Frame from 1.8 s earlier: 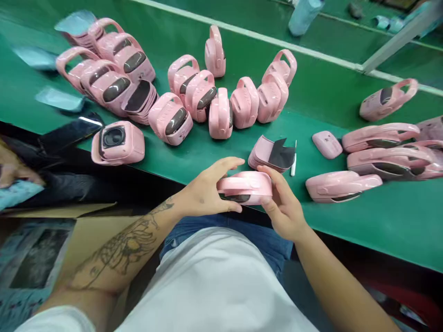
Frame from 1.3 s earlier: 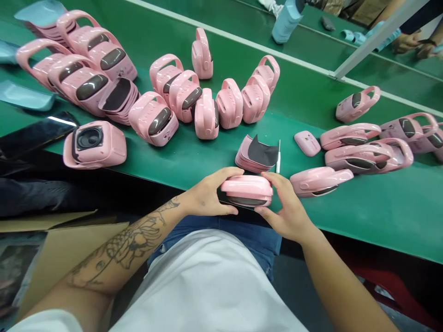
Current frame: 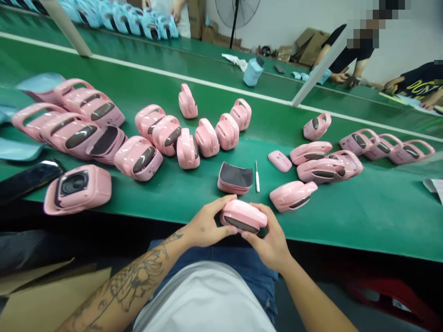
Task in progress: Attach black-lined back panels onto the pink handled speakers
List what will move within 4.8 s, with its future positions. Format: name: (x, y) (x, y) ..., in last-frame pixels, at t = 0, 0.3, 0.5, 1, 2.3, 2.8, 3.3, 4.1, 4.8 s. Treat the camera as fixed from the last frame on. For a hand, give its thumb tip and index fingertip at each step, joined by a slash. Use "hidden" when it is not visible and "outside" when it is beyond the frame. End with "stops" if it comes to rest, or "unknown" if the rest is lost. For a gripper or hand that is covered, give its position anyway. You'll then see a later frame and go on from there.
pink handled speaker: (244, 217) (281, 161) (285, 112) (279, 116) (294, 128) stops
pink handled speaker: (240, 114) (240, 114) (240, 114) (240, 114) hidden hidden (221, 331) (207, 251) (208, 250)
black-lined pink panel: (236, 175) (236, 175) (236, 175) (236, 173) (310, 192) (298, 194) (256, 247) (226, 254) (225, 255)
left hand: (237, 230)/(237, 196) (221, 188)/(234, 176) (225, 185)/(229, 187) (224, 181)/(228, 183) unknown
right hand: (243, 230)/(252, 208) (277, 171)/(284, 151) (283, 109)/(294, 108) (281, 101)/(289, 98) (342, 176)/(303, 175) (330, 180)/(290, 179) (260, 234)/(247, 239) (216, 276)/(226, 224) (218, 277)/(223, 226)

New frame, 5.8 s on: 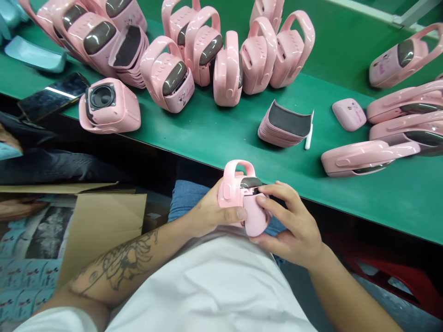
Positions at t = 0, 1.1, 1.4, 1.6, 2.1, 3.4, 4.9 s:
pink handled speaker: (240, 192) (232, 189) (232, 189) (232, 190) (236, 201) (241, 202) (219, 171)
black-lined pink panel: (255, 214) (258, 213) (255, 212) (254, 216) (251, 218) (250, 214) (225, 167)
left hand: (253, 215)/(256, 178) (250, 216)/(248, 175) (243, 216)/(245, 173) (246, 220)/(248, 169) (239, 226)/(252, 180) (253, 216)/(258, 185) (204, 163)/(224, 154)
right hand: (249, 235)/(257, 197) (256, 240)/(266, 192) (251, 238)/(259, 194) (250, 241)/(256, 197) (248, 237)/(255, 202) (245, 231)/(254, 205) (246, 174)/(223, 182)

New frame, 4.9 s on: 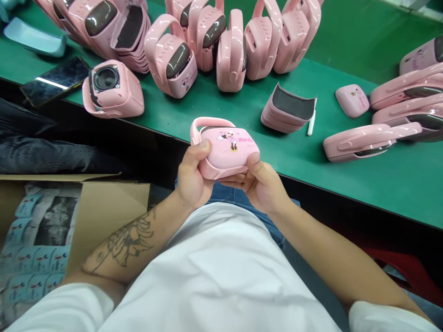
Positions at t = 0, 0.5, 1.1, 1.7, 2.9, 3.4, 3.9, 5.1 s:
pink handled speaker: (223, 149) (231, 146) (235, 154) (233, 161) (240, 157) (241, 156) (236, 148) (223, 137)
black-lined pink panel: (229, 146) (235, 145) (242, 157) (244, 168) (254, 166) (253, 162) (242, 146) (222, 149)
left hand: (210, 138)/(228, 133) (247, 166)/(227, 122) (254, 175)/(249, 140) (248, 173)/(250, 136) (253, 160)/(250, 136) (255, 156)/(255, 140) (234, 130)/(241, 132) (200, 139)/(211, 126)
right hand: (249, 151)/(226, 163) (252, 154)/(231, 165) (251, 177)/(242, 144) (250, 194)/(242, 156) (252, 189)/(247, 149) (245, 184)/(246, 152) (252, 169)/(250, 139) (247, 149)/(225, 154)

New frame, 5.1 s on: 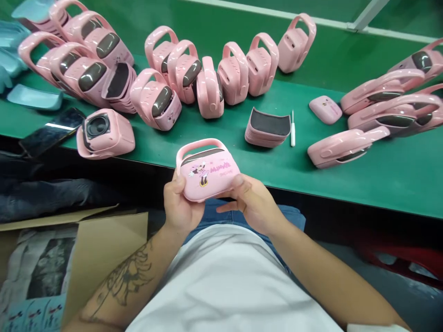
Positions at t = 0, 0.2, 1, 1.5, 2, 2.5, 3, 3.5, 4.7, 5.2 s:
pink handled speaker: (207, 171) (205, 178) (231, 234) (237, 242) (256, 220) (315, 138) (348, 42) (374, 40) stops
pink handled speaker: (296, 44) (296, 44) (296, 44) (296, 44) (296, 44) (296, 44) (310, 38) outside (210, 140) (215, 155)
black-lined pink panel: (210, 177) (209, 187) (237, 251) (242, 259) (280, 210) (324, 153) hidden hidden hidden hidden
black-lined pink panel: (270, 123) (270, 123) (270, 123) (270, 123) (270, 123) (270, 123) (270, 123) (270, 123) (281, 134) (256, 150)
left hand: (188, 172)/(199, 156) (184, 191)/(206, 167) (232, 263)/(233, 215) (246, 268)/(247, 223) (253, 257)/(257, 207) (296, 159)/(305, 86) (317, 64)/(304, 16) outside (172, 134)/(206, 113) (186, 149)/(218, 137)
right hand: (232, 176)/(215, 180) (228, 193)/(215, 179) (248, 269)/(239, 210) (245, 263)/(239, 216) (284, 231)/(265, 202) (335, 150)/(343, 103) (360, 15)/(363, 23) (346, 34)/(334, 51) (309, 123)/(285, 124) (282, 152)/(262, 134)

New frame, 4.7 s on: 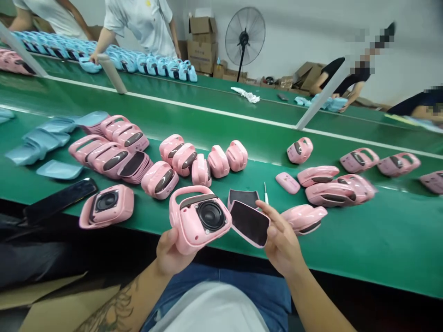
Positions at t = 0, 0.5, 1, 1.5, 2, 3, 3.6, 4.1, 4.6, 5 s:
pink handled speaker: (201, 219) (207, 228) (214, 230) (209, 225) (210, 228) (214, 226) (216, 228) (215, 226) (213, 224) (212, 221)
black-lined pink panel: (249, 223) (234, 232) (240, 237) (231, 233) (222, 235) (224, 232) (226, 233) (224, 230) (219, 225) (218, 224)
left hand: (174, 227)/(199, 203) (182, 233)/(207, 216) (193, 234)/(214, 225) (207, 238)/(211, 205) (213, 247)/(212, 206) (224, 233)/(218, 210) (225, 231)/(225, 213) (221, 222)/(225, 214) (213, 212)/(222, 211) (209, 214)/(219, 214)
right hand: (264, 220)/(254, 210) (251, 238)/(240, 216) (248, 243)/(230, 224) (228, 256)/(234, 211) (214, 254)/(224, 215) (219, 248)/(225, 217) (225, 255)/(222, 219) (222, 250)/(221, 215) (226, 242)/(218, 210) (223, 240)/(217, 213)

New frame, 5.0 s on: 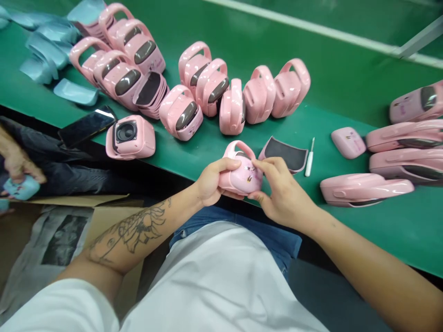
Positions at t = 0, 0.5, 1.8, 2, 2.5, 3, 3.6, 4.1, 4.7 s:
pink handled speaker: (239, 171) (230, 167) (240, 183) (245, 183) (384, 67) (406, 64) outside stops
pink handled speaker: (291, 89) (291, 89) (291, 89) (291, 89) (291, 89) (291, 89) (291, 89) (291, 89) (365, 53)
black-lined pink panel: (246, 175) (231, 167) (233, 202) (235, 201) (359, 81) (381, 78) (420, 71) stops
black-lined pink panel: (285, 153) (285, 153) (285, 153) (285, 153) (285, 153) (286, 156) (314, 185) (319, 183) (364, 201)
left hand: (236, 162)/(245, 165) (214, 151)/(238, 149) (205, 161)/(232, 162) (213, 163)/(238, 162) (284, 156)/(291, 150) (277, 159)/(276, 164) (306, 187)/(316, 194) (303, 103)/(297, 45) (375, 67)/outside
right hand: (248, 193)/(247, 162) (261, 168)/(232, 182) (241, 212)/(252, 173) (247, 210)/(259, 172) (376, 74)/(378, 79) unknown

